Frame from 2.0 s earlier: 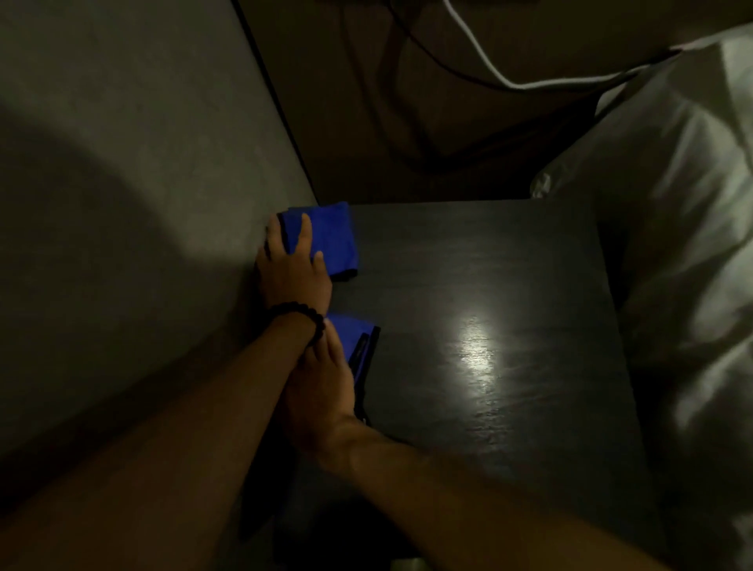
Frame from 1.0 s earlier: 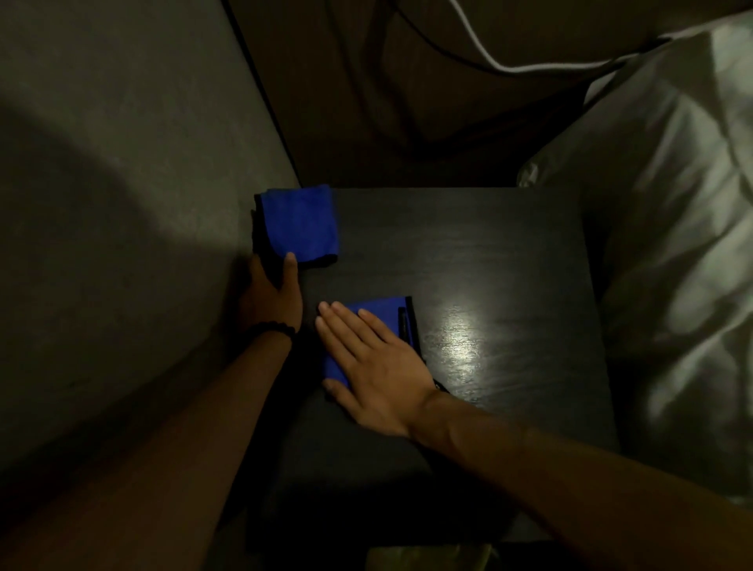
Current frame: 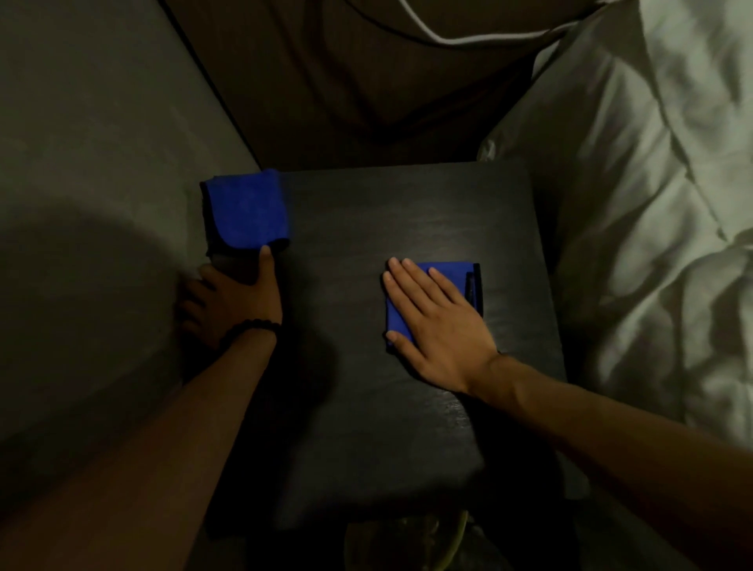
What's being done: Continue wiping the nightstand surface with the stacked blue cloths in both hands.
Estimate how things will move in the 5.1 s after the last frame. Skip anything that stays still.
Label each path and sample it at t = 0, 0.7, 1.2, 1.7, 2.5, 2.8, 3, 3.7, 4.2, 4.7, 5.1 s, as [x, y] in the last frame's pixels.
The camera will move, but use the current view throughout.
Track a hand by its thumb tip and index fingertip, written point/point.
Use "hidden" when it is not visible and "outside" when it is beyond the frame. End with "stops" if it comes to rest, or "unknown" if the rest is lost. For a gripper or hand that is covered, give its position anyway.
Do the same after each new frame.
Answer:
folded blue cloth with black trim: [433, 306] [509, 310] [522, 346] [514, 355] [443, 361] [406, 362] [385, 362] [326, 366] [292, 364] [251, 385] [269, 440]
left hand: [264, 250]/[198, 269] [277, 256]/[198, 264] [273, 255]/[204, 267] [272, 253]/[204, 264] [275, 250]/[200, 266] [275, 250]/[201, 264] [277, 252]/[202, 264] [276, 253]/[207, 265] [278, 253]/[210, 263] [277, 254]/[213, 257] [277, 257]/[222, 261]
right hand: [389, 327]/[392, 271] [463, 311]/[484, 261] [474, 346]/[498, 299] [477, 348]/[510, 299] [397, 355]/[424, 303] [358, 359]/[381, 304] [337, 365]/[357, 306] [290, 369]/[310, 313] [249, 377]/[269, 318] [208, 414]/[210, 368] [268, 468]/[229, 421]

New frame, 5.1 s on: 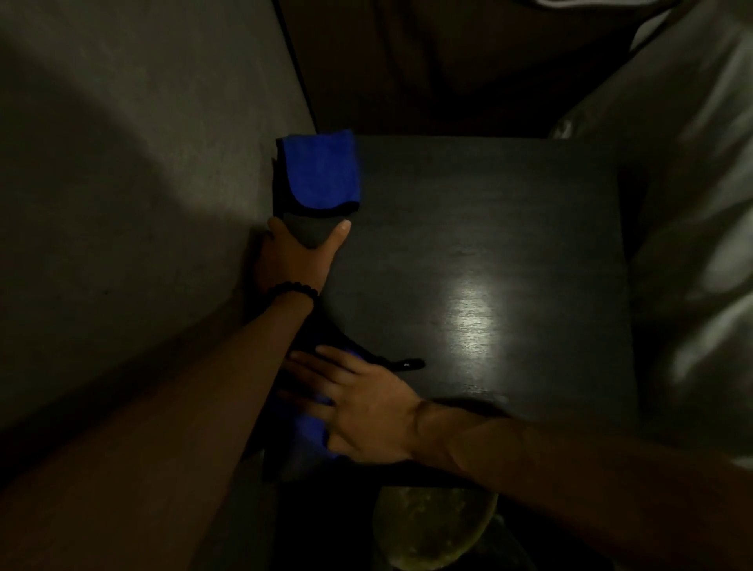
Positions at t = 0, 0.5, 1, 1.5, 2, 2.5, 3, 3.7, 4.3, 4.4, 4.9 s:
folded blue cloth with black trim: [327, 398] [331, 391] [379, 386] [458, 381] [525, 380] [563, 384] [578, 389] [569, 406] [473, 401] [450, 397] [392, 392]
left hand: [348, 221]/[289, 221] [347, 222]/[289, 220] [348, 221]/[286, 223] [345, 222]/[282, 220] [346, 223]/[286, 222] [346, 222]/[285, 227] [348, 223]/[285, 221] [336, 227]/[273, 224] [318, 262]/[275, 245] [318, 263]/[276, 246] [314, 275]/[271, 255]
right hand: [325, 423]/[291, 375] [282, 377]/[308, 326] [336, 402]/[333, 341] [416, 391]/[412, 331] [479, 386]/[480, 325] [514, 384]/[527, 324] [532, 384]/[562, 330] [535, 414]/[553, 356] [443, 404]/[475, 353] [419, 405]/[449, 352] [359, 402]/[385, 346]

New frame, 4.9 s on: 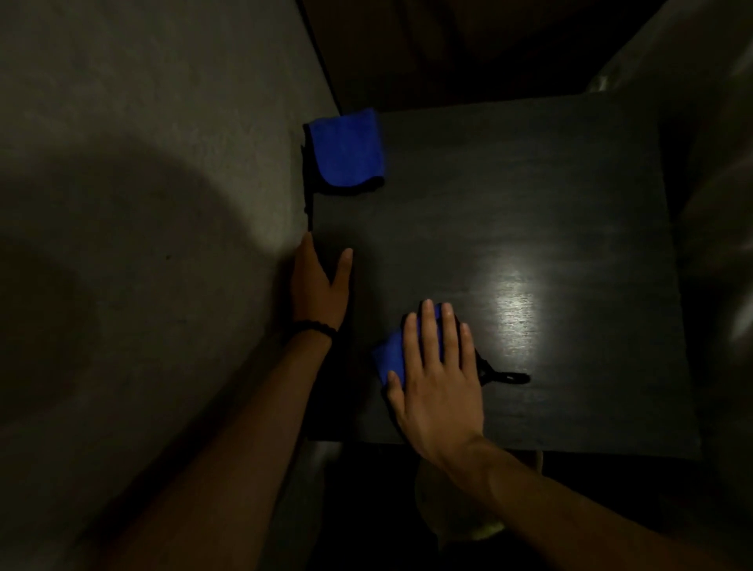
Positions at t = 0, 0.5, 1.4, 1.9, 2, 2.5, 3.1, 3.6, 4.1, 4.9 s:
folded blue cloth with black trim: [426, 358] [361, 361] [383, 406] [532, 404] [563, 402] [611, 347] [586, 283] [463, 183] [444, 149] [439, 142]
left hand: [346, 250]/[306, 234] [349, 249]/[313, 235] [348, 248]/[314, 238] [346, 248]/[313, 238] [346, 248]/[314, 239] [346, 249]/[315, 239] [340, 232]/[312, 229] [334, 166]/[307, 152] [368, 151]/[350, 115] [393, 134]/[376, 99]
right hand: [394, 368]/[417, 314] [329, 376]/[344, 320] [369, 427]/[352, 368] [509, 424]/[495, 360] [536, 422]/[523, 358] [577, 336]/[603, 288] [574, 277]/[595, 227] [464, 164]/[469, 145] [405, 168]/[421, 125] [398, 148]/[406, 103]

